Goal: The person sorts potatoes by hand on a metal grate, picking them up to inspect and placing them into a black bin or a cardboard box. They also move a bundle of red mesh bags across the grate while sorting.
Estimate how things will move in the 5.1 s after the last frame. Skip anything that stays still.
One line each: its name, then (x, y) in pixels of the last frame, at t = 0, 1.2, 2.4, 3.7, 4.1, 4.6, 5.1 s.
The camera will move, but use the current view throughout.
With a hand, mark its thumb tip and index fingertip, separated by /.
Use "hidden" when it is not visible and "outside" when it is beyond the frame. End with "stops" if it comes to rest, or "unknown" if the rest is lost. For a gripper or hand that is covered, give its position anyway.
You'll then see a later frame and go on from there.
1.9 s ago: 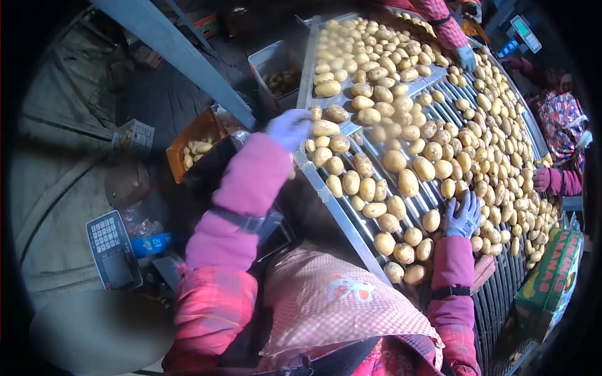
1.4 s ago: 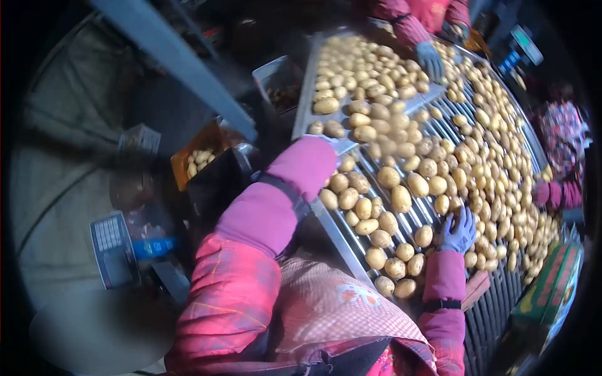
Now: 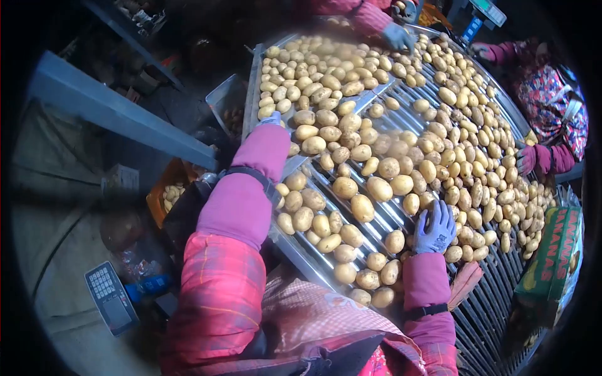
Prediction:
handful of yellow potatoes: hidden hidden hidden (324, 137) (322, 126) (201, 206) (147, 202)
left hand: (283, 129)/(272, 116) (384, 160)/(384, 132) (350, 165)/(348, 144) (325, 148)/(320, 135) (326, 139)/(325, 121) (173, 199)/(197, 189) (132, 204)/(142, 198)

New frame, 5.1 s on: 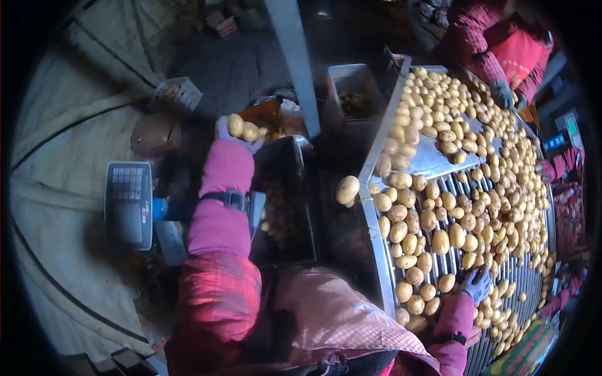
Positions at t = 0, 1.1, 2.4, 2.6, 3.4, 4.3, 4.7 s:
pair of yellow potatoes: hidden (423, 138) (316, 206) (243, 144) hidden hidden hidden
left hand: (225, 121)/(239, 121) (420, 128)/(421, 131) (287, 180)/(318, 185) (222, 148)/(239, 140) (398, 284)/(416, 266) (414, 261)/(432, 241) (413, 260)/(431, 240)
right hand: (476, 271)/(487, 265) (479, 269)/(488, 264) (451, 244)/(454, 231) (458, 267)/(461, 256) (413, 301)/(439, 280) (475, 201)/(494, 194) (476, 219)/(487, 206)

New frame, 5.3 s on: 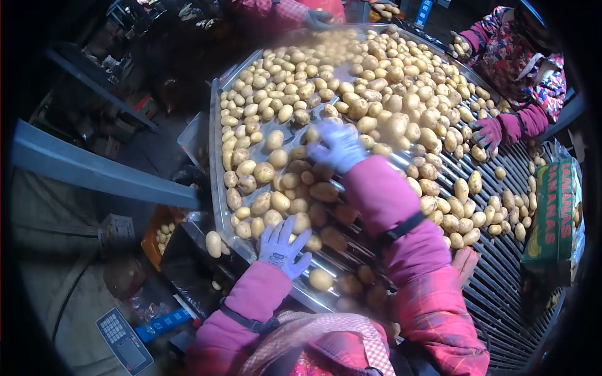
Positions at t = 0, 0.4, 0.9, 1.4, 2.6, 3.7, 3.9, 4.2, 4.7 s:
handful of large blemished potatoes: hidden hidden (273, 220) (264, 234) (259, 228) (202, 278) (196, 283) (188, 292) (150, 271)
round brown potato: hidden hidden hidden hidden hidden (205, 259) (197, 262) (199, 238) (237, 250)
left hand: (308, 258)/(306, 232) (309, 257)/(310, 230) (258, 205)/(276, 200) (255, 203)/(270, 209) (246, 206)/(265, 201) (181, 251)/(194, 259) (175, 260)/(189, 259) (169, 278)/(183, 264) (138, 274)/(141, 264)
right hand: (317, 143)/(319, 131) (367, 136)/(372, 116) (332, 116)/(343, 95) (326, 119)/(327, 107) (263, 141)/(271, 125) (262, 203)/(260, 195) (217, 250)/(217, 232) (197, 222)/(192, 237) (230, 239)/(229, 242)

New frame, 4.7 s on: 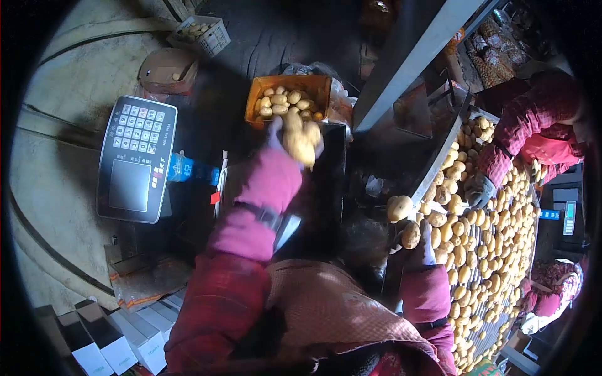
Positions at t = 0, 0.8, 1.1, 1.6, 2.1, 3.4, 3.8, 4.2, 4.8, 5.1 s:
left hand: (273, 120)/(301, 123) (406, 132)/(404, 132) (454, 193)/(454, 186) (442, 219)/(446, 201) (455, 192)/(460, 177) (446, 235)/(441, 240) (453, 246)/(446, 255) (453, 251)/(447, 259) (453, 254)/(446, 258) (455, 251)/(450, 250)
right hand: (420, 226)/(406, 220) (426, 256)/(418, 245) (446, 281)/(439, 269) (447, 287)/(439, 277) (446, 290)/(440, 280) (452, 244)/(468, 230) (463, 326)/(468, 329) (465, 293)/(477, 293) (429, 360)/(438, 358) (468, 287)/(478, 280)

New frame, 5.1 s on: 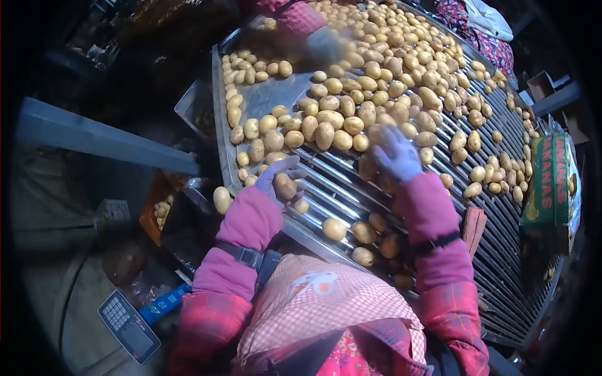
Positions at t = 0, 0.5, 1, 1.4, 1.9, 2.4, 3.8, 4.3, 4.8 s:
oval brown potato: (285, 186) (283, 186) (287, 172) (289, 175) (288, 172) (279, 177) (163, 248) (194, 247) hidden
large yellow potato: hidden hidden hidden (273, 163) (267, 163) (257, 165) (146, 236) hidden hidden
left hand: (286, 164)/(296, 162) (280, 161)/(290, 155) (262, 149)/(288, 149) (252, 151)/(289, 152) (244, 154)/(283, 146) (233, 163)/(267, 146) (136, 246)/(155, 234) (185, 238)/(194, 232) (264, 181)/(262, 164)
right hand: (376, 150)/(384, 128) (352, 136)/(349, 122) (309, 119)/(319, 98) (373, 115)/(381, 99) (370, 129)/(366, 117) (336, 142)/(324, 125) (194, 235)/(196, 220) (216, 212)/(217, 208) (311, 243)/(301, 230)

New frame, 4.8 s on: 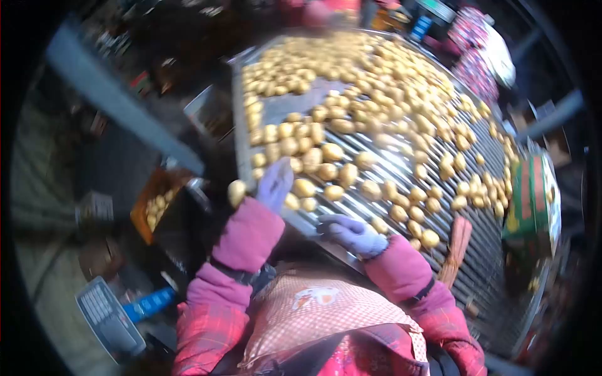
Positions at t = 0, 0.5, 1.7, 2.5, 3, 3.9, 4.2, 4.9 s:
bundle of red mesh bags: (456, 246) (455, 249) (500, 235) (465, 166) (436, 195) (436, 216) (426, 200) (426, 194)
left hand: (291, 174)/(288, 160) (397, 268)/(412, 248) (341, 216)/(339, 189) (344, 214)/(338, 186) (347, 213)/(339, 186) (341, 222)/(345, 194) (353, 211)/(356, 187) (336, 126)/(342, 113)
right hand: (332, 230)/(320, 221) (452, 258)/(469, 245) (492, 242)/(502, 244) (463, 179)/(466, 168) (437, 206)/(438, 192) (440, 225)/(450, 212) (419, 204)/(436, 185) (419, 203)/(434, 183)

